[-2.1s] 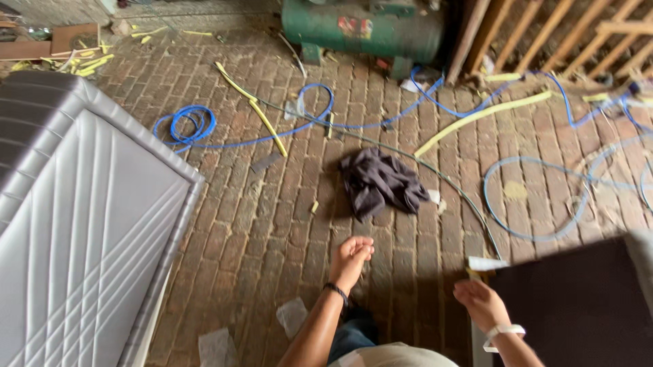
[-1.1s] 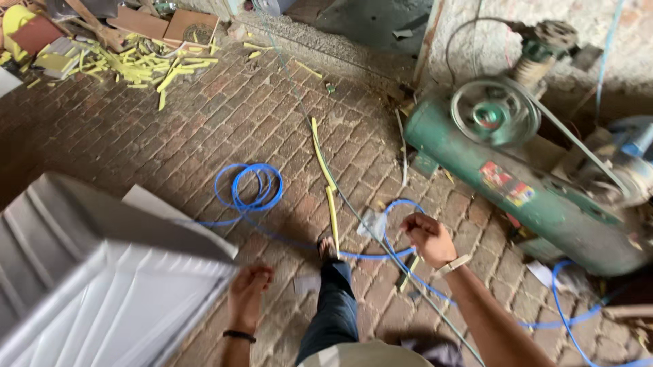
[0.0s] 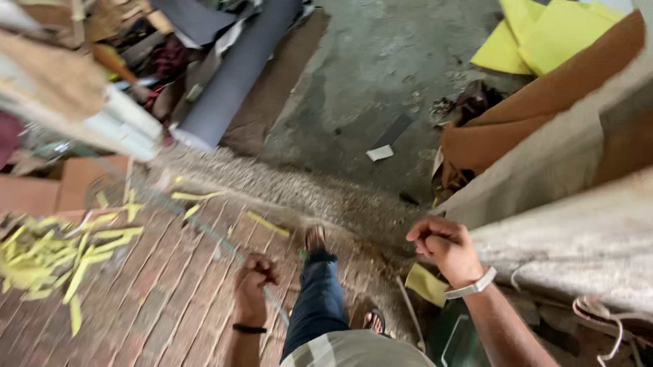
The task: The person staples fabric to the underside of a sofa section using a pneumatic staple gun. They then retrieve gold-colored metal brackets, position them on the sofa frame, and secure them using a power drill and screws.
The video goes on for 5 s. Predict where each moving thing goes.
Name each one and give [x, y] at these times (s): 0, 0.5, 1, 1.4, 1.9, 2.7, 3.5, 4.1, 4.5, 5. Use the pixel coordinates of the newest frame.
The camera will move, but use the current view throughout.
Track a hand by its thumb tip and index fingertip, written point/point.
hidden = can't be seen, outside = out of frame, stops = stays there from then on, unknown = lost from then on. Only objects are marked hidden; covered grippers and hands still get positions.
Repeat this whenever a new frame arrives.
left hand: [261, 278]/[264, 269] [321, 2]/outside outside outside outside outside outside outside outside outside
right hand: [430, 245]/[413, 239] [445, 57]/[432, 55] outside outside outside outside outside outside outside outside

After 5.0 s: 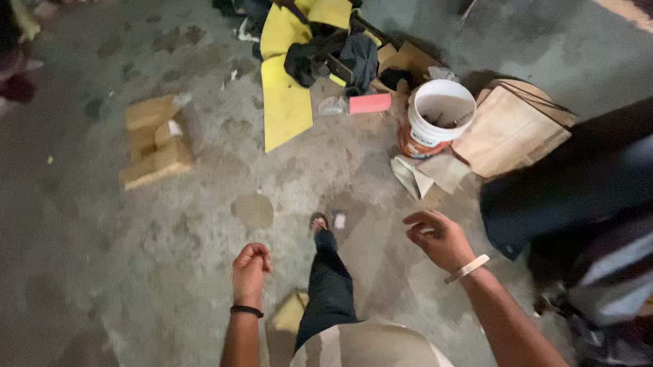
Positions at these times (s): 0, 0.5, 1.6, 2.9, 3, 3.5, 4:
handful of black screws: hidden hidden hidden outside outside outside [361, 124]
left hand: [260, 260]/[268, 257] [310, 79]/[317, 78] [372, 99]/[376, 97] outside outside outside [345, 143]/[355, 127]
right hand: [412, 235]/[407, 224] [421, 111]/[423, 108] [394, 93]/[397, 84] outside outside outside [281, 51]/[274, 60]

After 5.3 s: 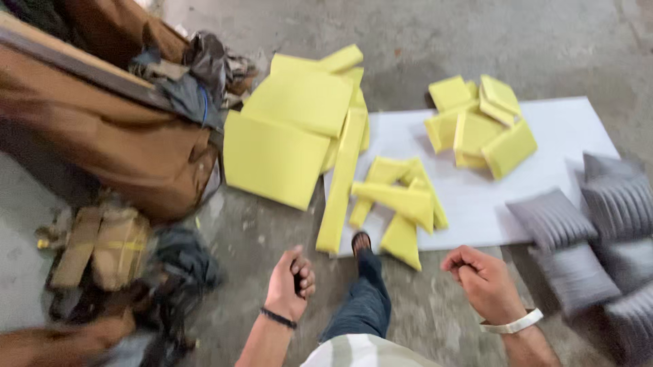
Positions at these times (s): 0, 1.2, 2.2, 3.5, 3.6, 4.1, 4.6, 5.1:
handful of black screws: [297, 280] outside outside outside outside outside outside outside
left hand: [298, 249]/[292, 269] outside outside outside outside outside outside outside
right hand: [466, 271]/[451, 269] outside outside outside outside outside outside outside

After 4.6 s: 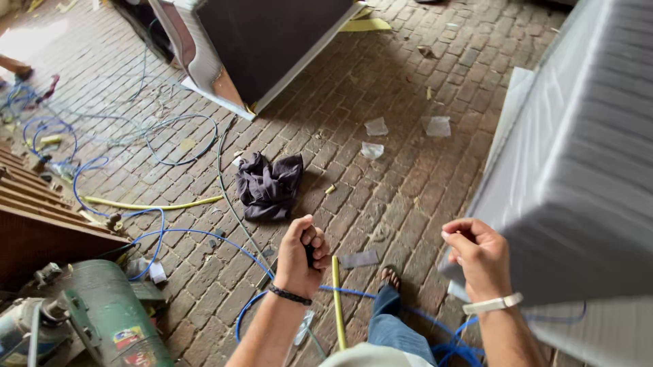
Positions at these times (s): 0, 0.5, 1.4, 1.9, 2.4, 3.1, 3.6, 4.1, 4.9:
handful of black screws: [309, 254] [292, 97] outside outside outside outside stops
left hand: [308, 217]/[302, 240] [282, 79]/[283, 92] outside outside outside outside outside [169, 12]/[169, 14] [27, 55]/[28, 55]
right hand: [446, 232]/[446, 229] [378, 49]/[375, 50] outside outside outside outside outside outside [33, 18]/[31, 19]

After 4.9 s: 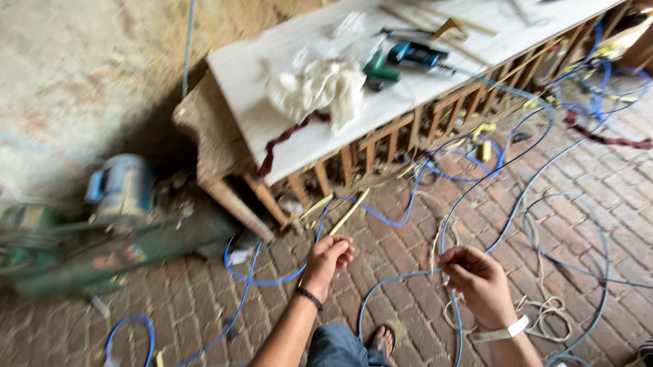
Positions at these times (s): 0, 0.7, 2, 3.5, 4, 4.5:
green power drill: [380, 69] [381, 49] [522, 195] hidden hidden hidden
left hand: [345, 245]/[351, 243] [387, 79]/[379, 73] [537, 260]/[519, 265] outside outside outside
right hand: [449, 266]/[445, 261] [427, 101]/[426, 99] [423, 281]/[467, 285] outside unknown

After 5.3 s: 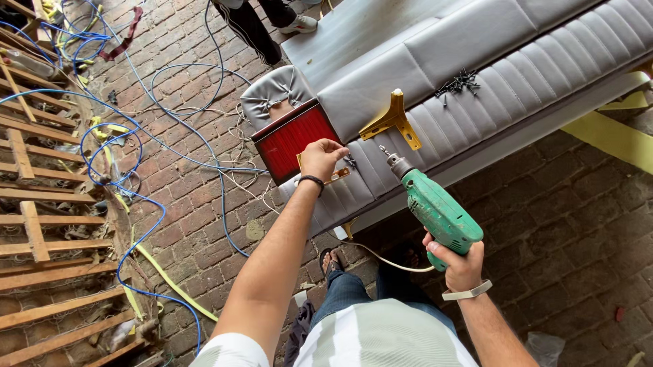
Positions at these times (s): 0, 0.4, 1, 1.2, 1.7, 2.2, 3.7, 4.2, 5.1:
green power drill: [439, 210] [412, 218] [399, 222] [408, 218] [399, 247] [379, 352] [341, 298] [338, 298] [339, 288]
gold metal sofa leg bracket: [333, 175] [333, 175] [333, 175] [333, 175] [314, 179] [323, 248] [325, 257] stops
single black screw: [345, 148] [344, 157] [329, 166] [333, 158] [347, 162] [373, 248] [312, 236] hidden hidden
left hand: [346, 150]/[341, 150] [335, 152]/[333, 143] [322, 158]/[319, 150] [302, 155]/[302, 143] [299, 177]/[311, 178] [322, 237]/[326, 243] [321, 243]/[320, 236] [320, 241]/[319, 235] [320, 247]/[320, 237]
right hand: [432, 244]/[430, 226] [408, 256]/[406, 233] [397, 256]/[395, 238] [407, 254]/[404, 232] [385, 279]/[389, 254] outside/[367, 350] [341, 320]/[342, 310] [337, 314]/[339, 307] [336, 300]/[338, 296]

